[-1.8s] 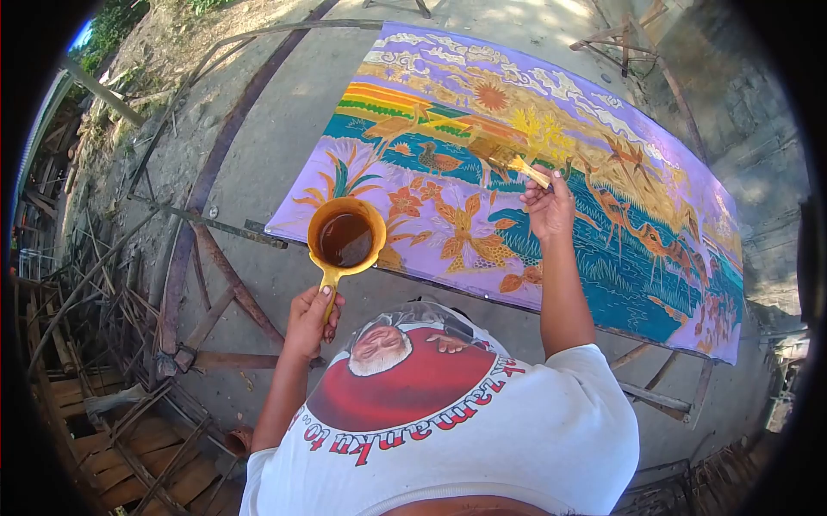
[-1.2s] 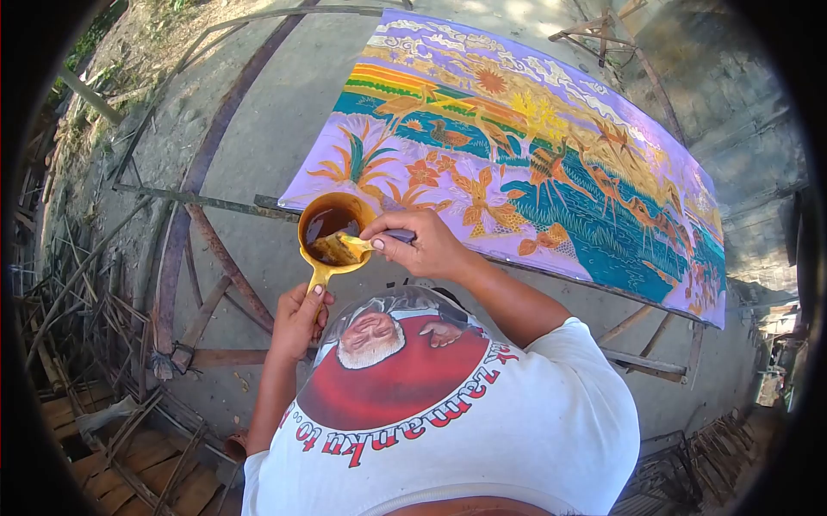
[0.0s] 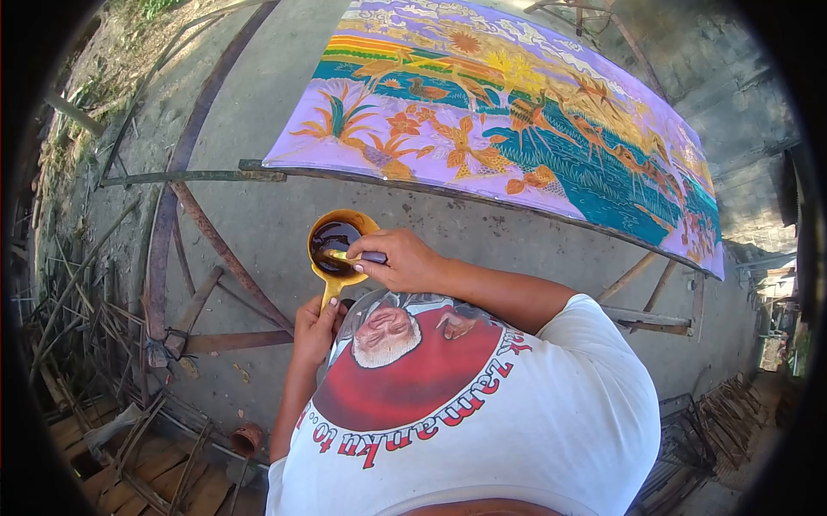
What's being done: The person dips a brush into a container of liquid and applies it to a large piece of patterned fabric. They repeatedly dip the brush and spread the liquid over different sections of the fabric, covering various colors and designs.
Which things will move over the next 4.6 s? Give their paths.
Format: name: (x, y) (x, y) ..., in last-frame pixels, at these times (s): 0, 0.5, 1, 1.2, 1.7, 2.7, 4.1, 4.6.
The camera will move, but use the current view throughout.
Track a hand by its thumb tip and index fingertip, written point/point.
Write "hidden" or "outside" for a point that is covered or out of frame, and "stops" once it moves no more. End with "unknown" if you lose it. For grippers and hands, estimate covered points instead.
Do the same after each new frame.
yellow plastic dipper with handle: (342, 249) (444, 283) (456, 310) (445, 328) (448, 356) (624, 331) (689, 229) (699, 211)
yellow-handled paintbrush: (348, 257) (468, 292) (482, 325) (461, 345) (465, 378) (635, 346) (699, 238) (708, 212)
left hand: (334, 295)/(342, 308) (429, 326)/(432, 339) (439, 353)/(435, 365) (427, 368)/(423, 378) (429, 390)/(422, 399) (610, 350)/(593, 359) (684, 235)/(674, 247) (698, 221)/(691, 234)
right hand: (362, 264)/(355, 254) (482, 298)/(475, 287) (493, 334)/(488, 321) (473, 353)/(469, 340) (477, 385)/(473, 373) (640, 356)/(642, 346) (708, 246)/(700, 239) (716, 222)/(711, 216)

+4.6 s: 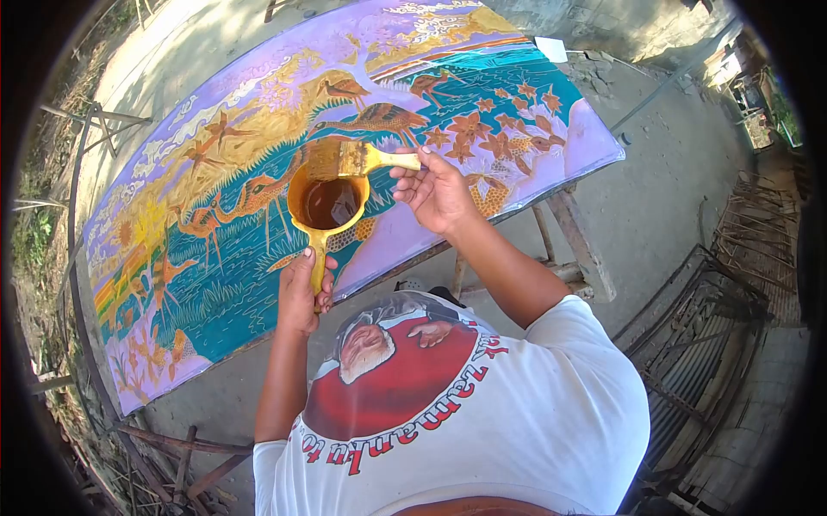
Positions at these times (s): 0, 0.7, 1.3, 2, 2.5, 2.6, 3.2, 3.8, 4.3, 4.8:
yellow plastic dipper with handle: (327, 200) (313, 216) (306, 225) hidden hidden hidden (312, 217) (295, 230) (279, 241) (282, 238)
yellow-handled paintbrush: (373, 159) (454, 64) (430, 75) (453, 66) (459, 65) (452, 68) (422, 76) (400, 81) (427, 78) (438, 74)
left hand: (306, 246)/(331, 265) (302, 268)/(329, 281) (297, 279)/(325, 291) unknown
right hand: (425, 146)/(400, 151) (472, 64)/(464, 62) (445, 72)/(440, 71) (463, 64)/(458, 64) (471, 64)/(464, 64) (466, 67)/(458, 66) (432, 73)/(427, 72) (409, 78)/(404, 77) (434, 72)/(429, 73) (451, 69)/(444, 70)

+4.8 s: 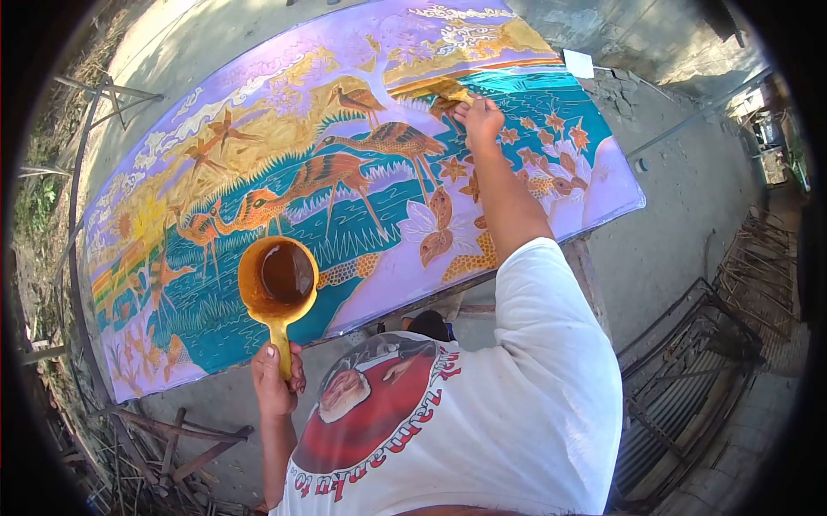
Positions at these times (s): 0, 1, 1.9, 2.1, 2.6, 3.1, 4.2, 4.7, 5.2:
yellow plastic dipper with handle: (278, 283) (318, 262) (336, 243) (340, 237) (360, 230) (359, 230) (360, 227) (355, 235) (350, 242)
yellow-handled paintbrush: (461, 95) (497, 86) (564, 81) (557, 80) (579, 83) (579, 74) (547, 72) (565, 71) (515, 75)
left hand: (266, 341)/(294, 347) (300, 318)/(327, 330) (320, 295)/(340, 312) (323, 290)/(343, 307) (340, 280)/(357, 299) stops
right hand: (476, 92)/(468, 92) (519, 84)/(512, 83) (573, 79)/(567, 80) (576, 79)/(570, 79) (593, 82)/(586, 82) (589, 75)/(584, 75) (561, 69)/(553, 71) (575, 71)/(574, 75) (532, 69)/(524, 70)

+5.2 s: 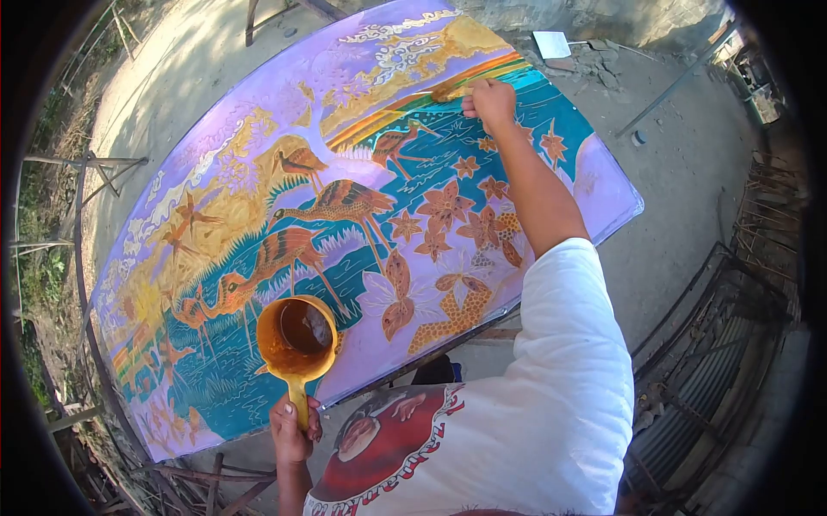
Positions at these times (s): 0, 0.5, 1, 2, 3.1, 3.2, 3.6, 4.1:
yellow plastic dipper with handle: (298, 343) (296, 350) (287, 358) (292, 348) (340, 254) (339, 248) (314, 268) (291, 314)
yellow-handled paintbrush: (459, 92) (450, 96) (484, 86) (508, 71) (371, 225) (393, 184) (501, 93) (505, 96)
right hand: (477, 79)/(468, 83) (464, 88)/(453, 95) (502, 74)/(493, 80) (519, 66)/(513, 67) (415, 193)/(394, 204) (454, 160)/(422, 171) (526, 89)/(514, 89) (528, 92)/(517, 91)

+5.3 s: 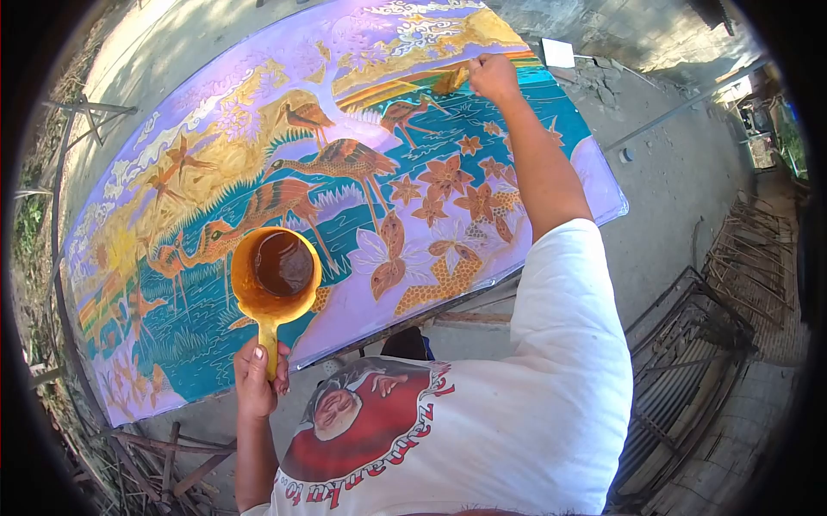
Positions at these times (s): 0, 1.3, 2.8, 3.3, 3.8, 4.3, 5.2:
yellow plastic dipper with handle: (275, 279) (256, 308) (247, 324) (251, 320) (259, 316) (278, 305) (320, 244)
yellow-handled paintbrush: (463, 74) (442, 98) (402, 98) (428, 99) (457, 79) (474, 76) (446, 70)
left hand: (254, 341)/(283, 349) (243, 370)/(272, 374) (240, 384)/(268, 385) (242, 381)/(270, 382) (249, 375)/(275, 379) (262, 365)/(288, 370) (296, 299)/(315, 316)
right hand: (471, 57)/(473, 68) (454, 92)/(446, 93) (415, 82)/(412, 85) (434, 83)/(435, 90) (461, 66)/(467, 70) (482, 67)/(483, 71) (493, 56)/(477, 56)

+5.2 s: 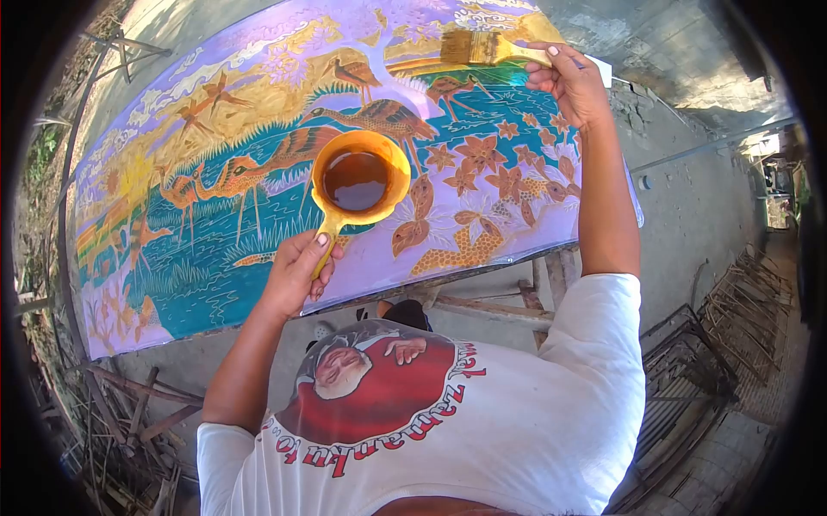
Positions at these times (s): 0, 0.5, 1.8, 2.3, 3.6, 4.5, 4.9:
yellow plastic dipper with handle: (359, 181) (409, 140) (342, 161) (339, 167) (343, 185) (348, 192) (342, 194)
yellow-handled paintbrush: (507, 50) (436, 134) (602, 94) (608, 91) (590, 95) (555, 86) (559, 90)
left hand: (323, 230)/(336, 253) (381, 177)/(383, 205) (303, 210)/(321, 236) (302, 215)/(318, 241) (307, 232)/(323, 257) (312, 239)/(328, 263) (306, 242)/(322, 265)
right hand: (552, 47)/(536, 45) (456, 126)/(448, 121) (613, 98)/(608, 96) (619, 92)/(613, 93) (606, 97)/(598, 98) (579, 87)/(569, 86) (584, 89)/(574, 92)

